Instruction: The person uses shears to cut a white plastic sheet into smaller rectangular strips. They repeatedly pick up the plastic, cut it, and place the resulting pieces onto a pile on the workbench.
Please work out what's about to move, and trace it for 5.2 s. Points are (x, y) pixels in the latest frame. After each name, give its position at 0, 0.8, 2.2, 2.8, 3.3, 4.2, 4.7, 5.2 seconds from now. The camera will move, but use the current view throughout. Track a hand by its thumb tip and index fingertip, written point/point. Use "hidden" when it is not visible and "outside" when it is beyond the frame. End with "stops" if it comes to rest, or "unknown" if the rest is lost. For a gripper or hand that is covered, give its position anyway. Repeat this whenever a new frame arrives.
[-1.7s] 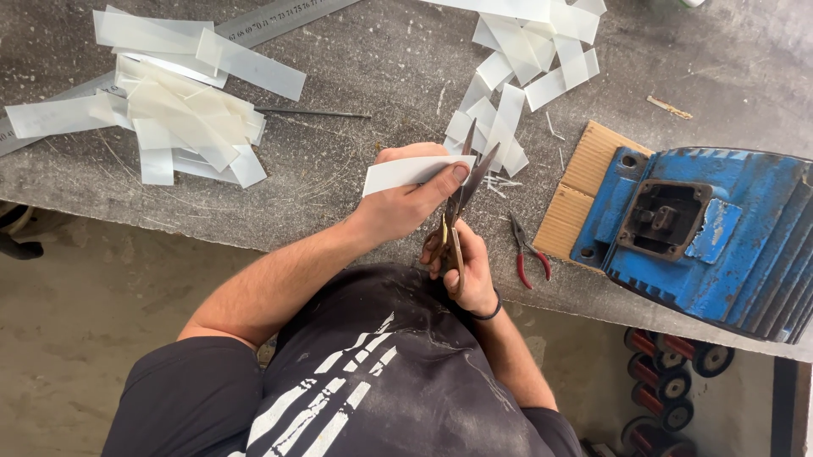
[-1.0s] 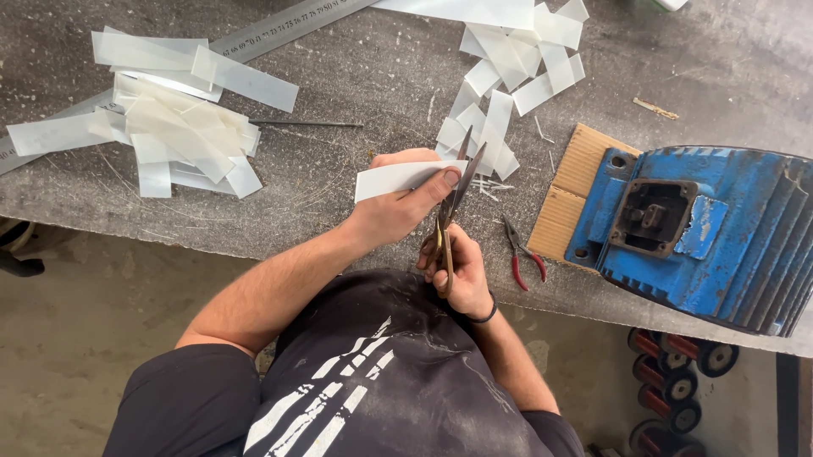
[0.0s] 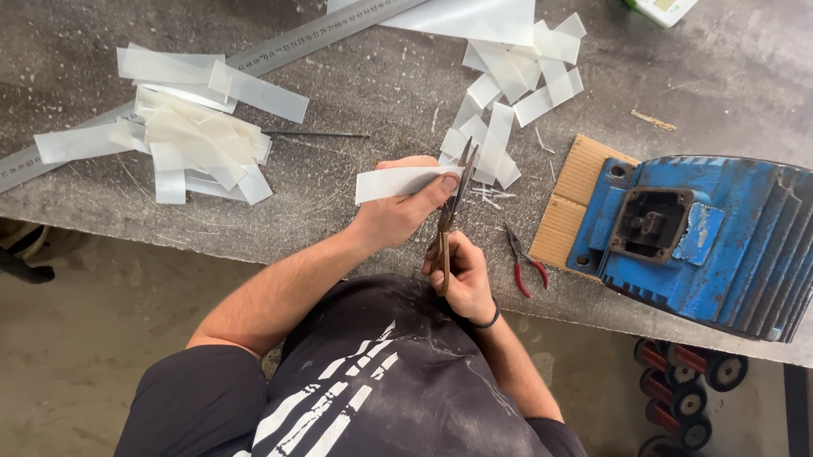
brass-handled shears: (446, 225) (450, 221) (537, 256) (550, 278) (577, 295) (579, 254) (587, 236) (587, 216)
white plastic strip: (406, 182) (400, 181) (285, 144) stops
white plastic strip: (495, 141) (495, 141) hidden (422, 203) (418, 235) (414, 202) (407, 182) (427, 202)
left hand: (453, 180)/(447, 189) (448, 180)/(445, 195) (510, 199)/(532, 138) (427, 220)/(432, 176) (426, 235)/(426, 209) (424, 202)/(414, 191) (419, 188)/(412, 171) unknown
right hand: (432, 275)/(433, 256) (444, 276)/(435, 253) (494, 274)/(504, 280) (505, 279)/(524, 274) (519, 276)/(523, 273) (513, 256)/(518, 233) (513, 247)/(509, 233) (504, 245)/(506, 227)

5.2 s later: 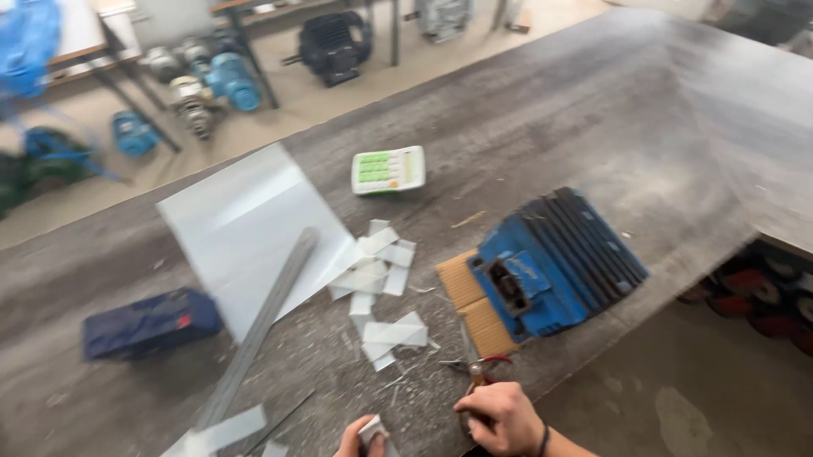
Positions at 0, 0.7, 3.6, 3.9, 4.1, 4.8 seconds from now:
brass-handled shears: (476, 374) (499, 382) stops
white plastic strip: (411, 429) (445, 443) hidden hidden outside outside
right hand: (473, 419)/(461, 408) (475, 436)/(471, 418) unknown

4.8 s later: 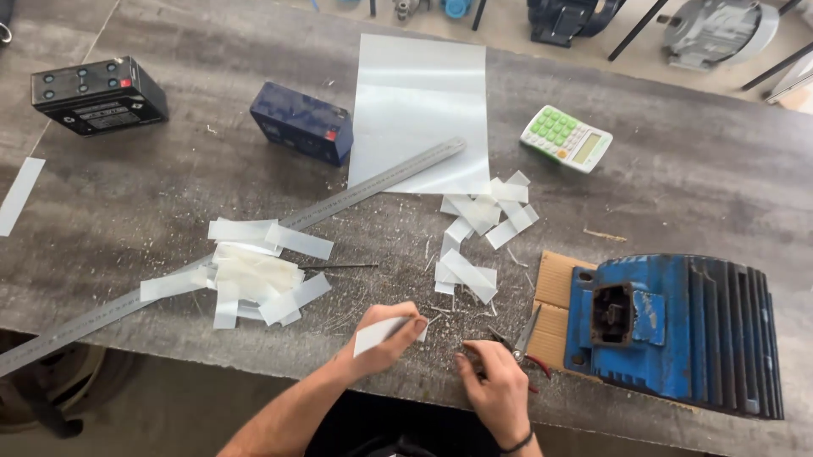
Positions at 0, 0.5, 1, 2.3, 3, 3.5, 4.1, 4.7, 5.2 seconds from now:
brass-handled shears: (518, 355) (524, 371) (529, 373) (421, 369) (420, 356) (419, 358) (420, 360) (422, 362) (438, 352)
white plastic strip: (386, 333) (396, 332) (406, 337) (364, 327) (385, 325) (383, 324) (384, 326) (383, 328) (360, 320)
left hand: (425, 324)/(415, 335) (434, 331)/(423, 340) (440, 336)/(430, 344) (394, 299)/(399, 322) (411, 303)/(405, 325) (409, 304)/(405, 326) (409, 306)/(408, 322) (409, 306)/(406, 324) (392, 307)/(395, 323)
right hand: (455, 358)/(463, 348) (512, 401)/(530, 391) (520, 412)/(537, 407) (403, 419)/(421, 396) (411, 400)/(413, 387) (422, 400)/(413, 391) (418, 403)/(414, 392) (412, 403)/(417, 397) (431, 398)/(429, 390)

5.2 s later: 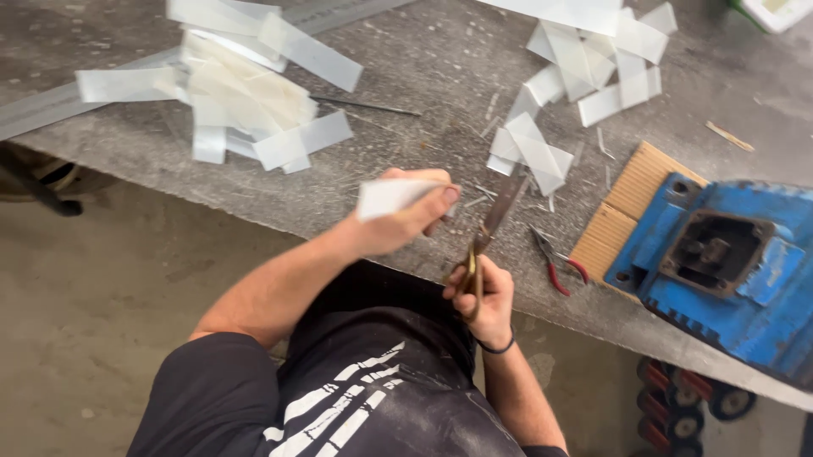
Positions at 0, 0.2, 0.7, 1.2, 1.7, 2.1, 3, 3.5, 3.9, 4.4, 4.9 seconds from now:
white plastic strip: (400, 196) (276, 124) hidden hidden hidden hidden hidden hidden hidden hidden hidden
white plastic strip: (536, 154) (536, 154) (536, 154) (519, 129) (495, 234) (501, 247) (484, 265) (501, 255) (522, 252) (513, 240) (460, 242)
left hand: (453, 194)/(446, 210) (329, 133)/(335, 167) (503, 156)/(501, 142) (532, 149)/(531, 131) (504, 242)/(515, 254) (521, 256)/(536, 241) (510, 284)/(494, 266) (504, 262)/(489, 254) (495, 277)/(522, 223) (488, 253)/(503, 244) (506, 257)/(499, 238)
right hand: (464, 303)/(456, 278) (465, 303)/(449, 272) (452, 289)/(465, 289) (480, 293)/(497, 286) (555, 268)/(549, 248) (527, 256)/(534, 254) (550, 252)/(517, 259) (533, 251)/(528, 247) (573, 240)/(562, 244) (556, 232)/(545, 238) (529, 253)/(522, 250)

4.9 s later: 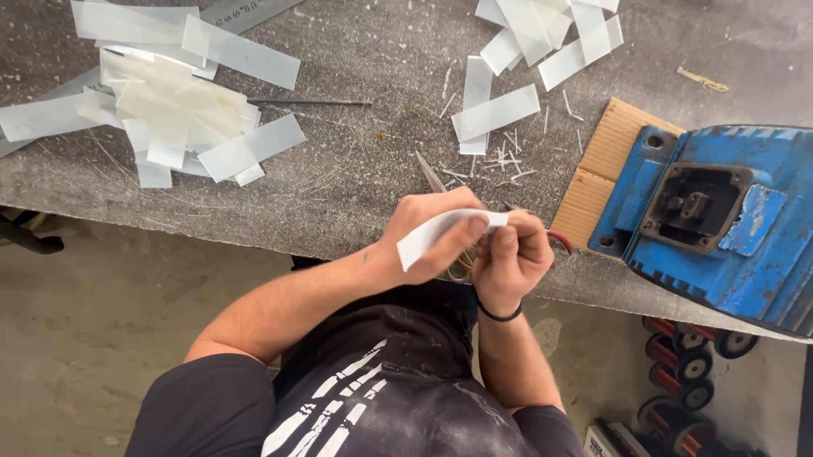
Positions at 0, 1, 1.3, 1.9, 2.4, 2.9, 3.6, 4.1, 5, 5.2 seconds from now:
brass-handled shears: (447, 213) (447, 213) (470, 243) (496, 260) (463, 263) (442, 258) (442, 246) stops
white plastic strip: (447, 225) (427, 220) (427, 218) (403, 215) (387, 208) (389, 221) (394, 216) stops
left hand: (488, 236)/(481, 217) (467, 210)/(464, 217) (469, 206)/(454, 214) (455, 198)/(452, 199) (438, 188)/(435, 197) (440, 194)/(434, 197) (439, 192)/(429, 204) stops
right hand: (515, 227)/(508, 225) (477, 242)/(493, 224) (476, 280)/(496, 259) (510, 301)/(526, 292) (447, 311)/(457, 292) (430, 316)/(430, 276) (440, 311)/(431, 272) (440, 309)/(431, 272) (433, 301)/(433, 276) (432, 302)/(434, 277)

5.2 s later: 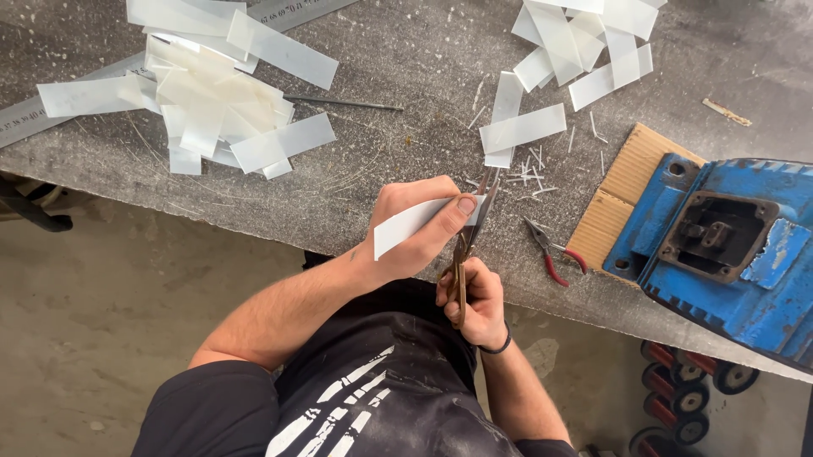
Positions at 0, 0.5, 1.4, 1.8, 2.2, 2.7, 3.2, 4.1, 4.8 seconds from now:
brass-handled shears: (462, 248) (462, 246) (476, 224) (470, 223) (461, 226) stops
white plastic strip: (422, 218) (415, 210) (299, 136) (250, 105) stops
white plastic strip: (523, 128) (523, 128) (523, 128) (541, 120) (507, 150) (505, 194) (497, 206) (493, 224) (463, 210)
left hand: (470, 202)/(459, 213) (465, 199)/(456, 214) (450, 225)/(462, 210) (534, 146)/(574, 102) (532, 173)/(546, 157) (507, 238)/(485, 206) (496, 229)/(507, 222) (518, 221)/(547, 203) (512, 253)/(523, 243)
right hand: (447, 306)/(449, 282) (452, 285)/(452, 276) (460, 273)/(475, 252) (456, 276)/(472, 254) (520, 250)/(542, 227) (534, 217)/(553, 200) (518, 240)/(530, 229) (499, 256)/(507, 262) (522, 259)/(546, 263)

